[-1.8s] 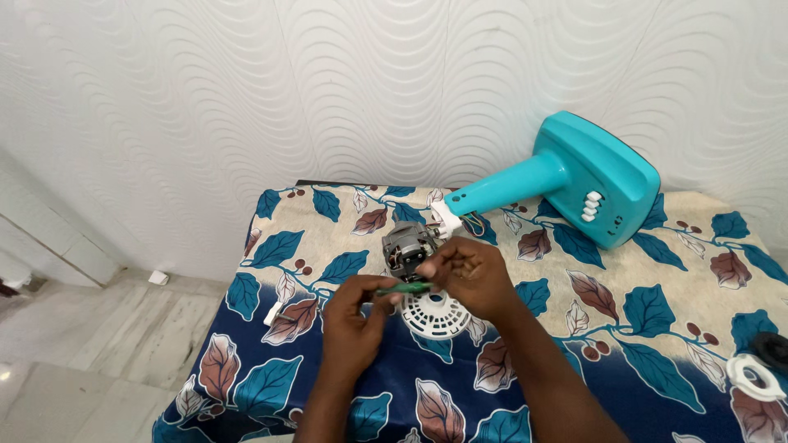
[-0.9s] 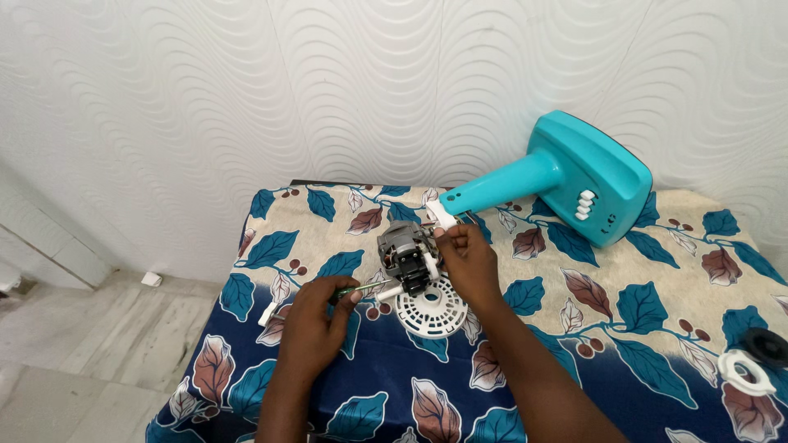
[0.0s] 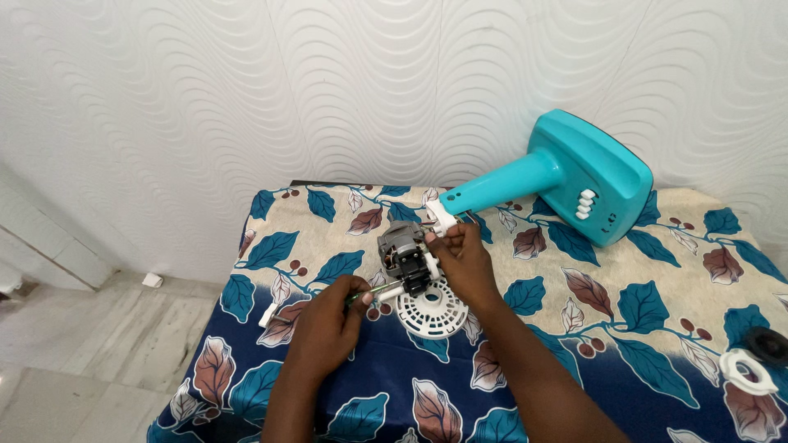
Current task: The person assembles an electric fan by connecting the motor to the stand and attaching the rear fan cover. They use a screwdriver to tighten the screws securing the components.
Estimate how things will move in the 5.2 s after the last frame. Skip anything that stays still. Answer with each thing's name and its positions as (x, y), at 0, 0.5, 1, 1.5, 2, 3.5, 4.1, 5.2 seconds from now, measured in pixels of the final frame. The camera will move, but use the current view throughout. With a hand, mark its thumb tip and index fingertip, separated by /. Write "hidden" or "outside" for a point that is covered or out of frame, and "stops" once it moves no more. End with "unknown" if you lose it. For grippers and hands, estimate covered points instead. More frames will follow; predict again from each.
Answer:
green-handled screwdriver: (364, 293) (373, 291) (379, 288) (385, 287) (385, 284) (324, 304) stops
round white slotted motor cover: (433, 309) (433, 309) (433, 309) (433, 309) (433, 309) (433, 309) (432, 316) (509, 205)
left hand: (369, 296)/(365, 291) (373, 292)/(373, 291) (373, 300)/(372, 295) (376, 290)/(378, 286) (375, 296)/(379, 282) (401, 222)/(390, 263) (420, 228)/(410, 258) (417, 260)/(404, 202)
right hand: (429, 238)/(447, 234) (429, 237)/(447, 234) (431, 237)/(448, 233) (432, 238)/(447, 233) (432, 236)/(447, 234) (447, 287)/(448, 266) (449, 290)/(451, 281) (539, 201)/(528, 187)

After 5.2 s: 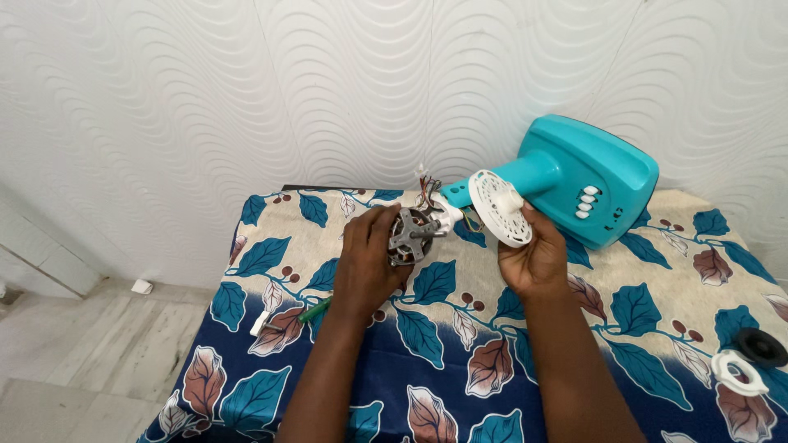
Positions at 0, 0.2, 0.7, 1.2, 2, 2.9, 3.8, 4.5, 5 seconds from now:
round white slotted motor cover: (500, 208) (489, 209) (466, 223) (415, 245) (403, 242) stops
left hand: (410, 264)/(396, 206) (407, 267)/(393, 212) (410, 271)/(392, 217) (412, 266)/(388, 221) (413, 271)/(374, 210) (407, 269)/(386, 222) (411, 272)/(385, 223) (407, 275)/(387, 219) (336, 288)/(334, 273)
right hand: (530, 204)/(519, 190) (522, 208)/(504, 191) (498, 213)/(490, 201) (450, 232)/(455, 230) (429, 238)/(439, 242) (423, 243)/(414, 236) (424, 239)/(416, 233) (424, 240)/(427, 222) (424, 240)/(431, 219)

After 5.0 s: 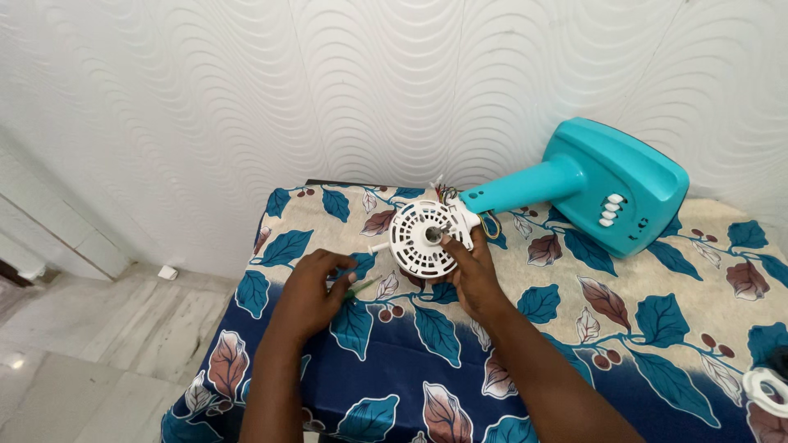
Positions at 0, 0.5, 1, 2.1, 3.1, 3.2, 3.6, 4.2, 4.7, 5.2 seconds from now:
green-handled screwdriver: (351, 290) (351, 290) (351, 290) (351, 290) (351, 290) (351, 290) (347, 293) (396, 227) (432, 221) (438, 226)
left hand: (356, 280)/(355, 266) (355, 309)/(353, 298) (381, 270)/(380, 264) (412, 246)/(403, 238) (377, 251)/(375, 238) (353, 259)/(349, 250) (352, 298)/(343, 288) (390, 234)/(380, 220) (422, 232)/(403, 219) (426, 233)/(405, 223)

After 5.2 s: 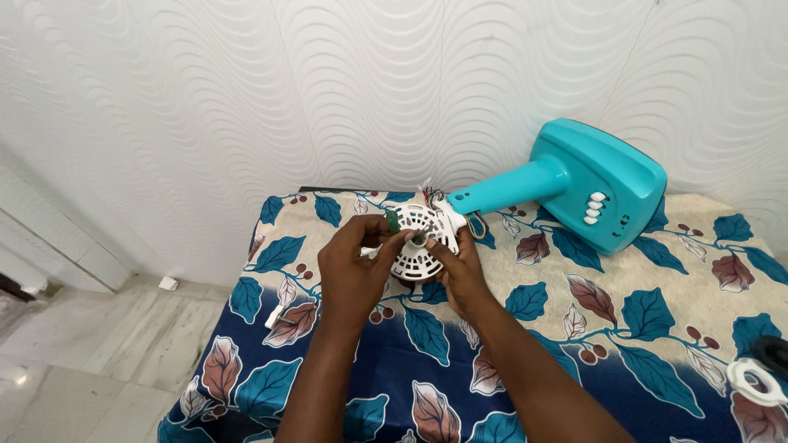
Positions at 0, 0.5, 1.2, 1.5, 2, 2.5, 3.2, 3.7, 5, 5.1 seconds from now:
green-handled screwdriver: (394, 224) (396, 249) (420, 239) (424, 239) (423, 231) (427, 236) (431, 238) (432, 240) (420, 237) (420, 235)
left hand: (409, 235)/(389, 226) (409, 234)/(389, 226) (413, 231)/(393, 223) (415, 231)/(393, 222) (390, 239)/(404, 192) (401, 226)/(412, 192) (402, 234)/(411, 201) (406, 238)/(419, 201) (408, 229)/(412, 201) (396, 228)/(410, 196)

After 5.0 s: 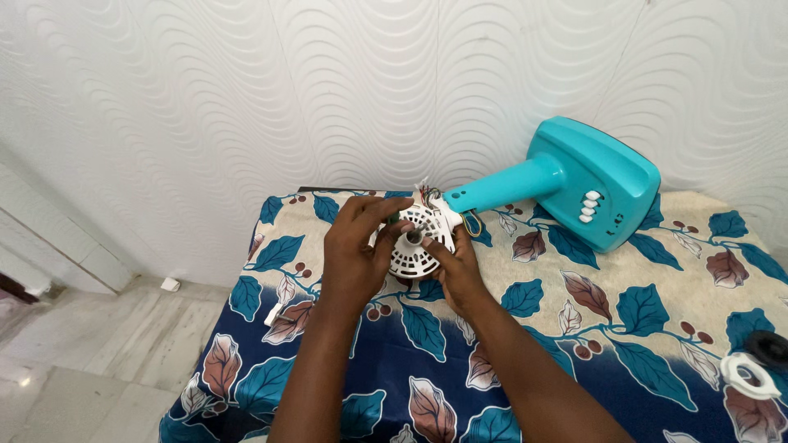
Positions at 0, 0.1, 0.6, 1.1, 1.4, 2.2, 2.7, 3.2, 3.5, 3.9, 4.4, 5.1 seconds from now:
green-handled screwdriver: (394, 219) (392, 216) (396, 221) (399, 218) (390, 218) (393, 216) (395, 214) (391, 214) (387, 213) (386, 218) (381, 218) (348, 242)
left hand: (402, 225)/(406, 197) (390, 224)/(404, 192) (408, 227)/(408, 201) (396, 226)/(405, 197) (406, 225)/(388, 202) (405, 222)/(392, 201) (403, 220)/(396, 201) (403, 220)/(394, 204) (397, 220)/(388, 204) (396, 227)/(388, 210) (389, 223)/(386, 213) (363, 230)/(363, 243)

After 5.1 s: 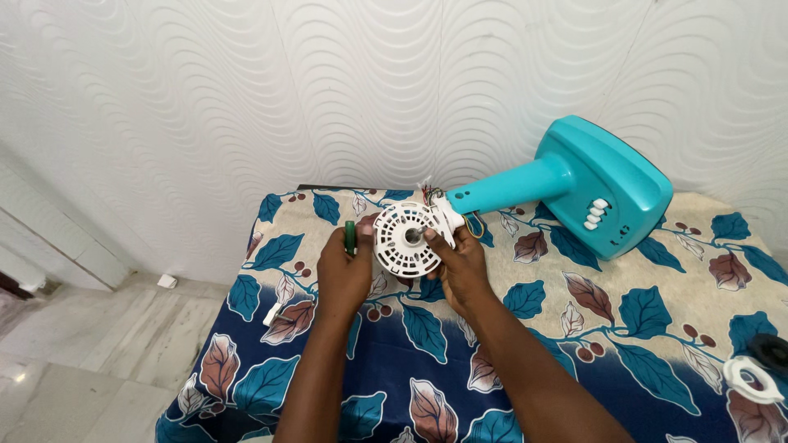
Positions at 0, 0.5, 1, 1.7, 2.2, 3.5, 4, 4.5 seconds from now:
green-handled screwdriver: (351, 240) (350, 284) (384, 277) stops
left hand: (365, 228)/(366, 241) (348, 260)/(342, 276) (308, 298)/(309, 297) (313, 306)/(317, 301) (340, 272)/(341, 269) (406, 219)/(402, 209) (372, 205)/(371, 201) (392, 272)/(350, 256)

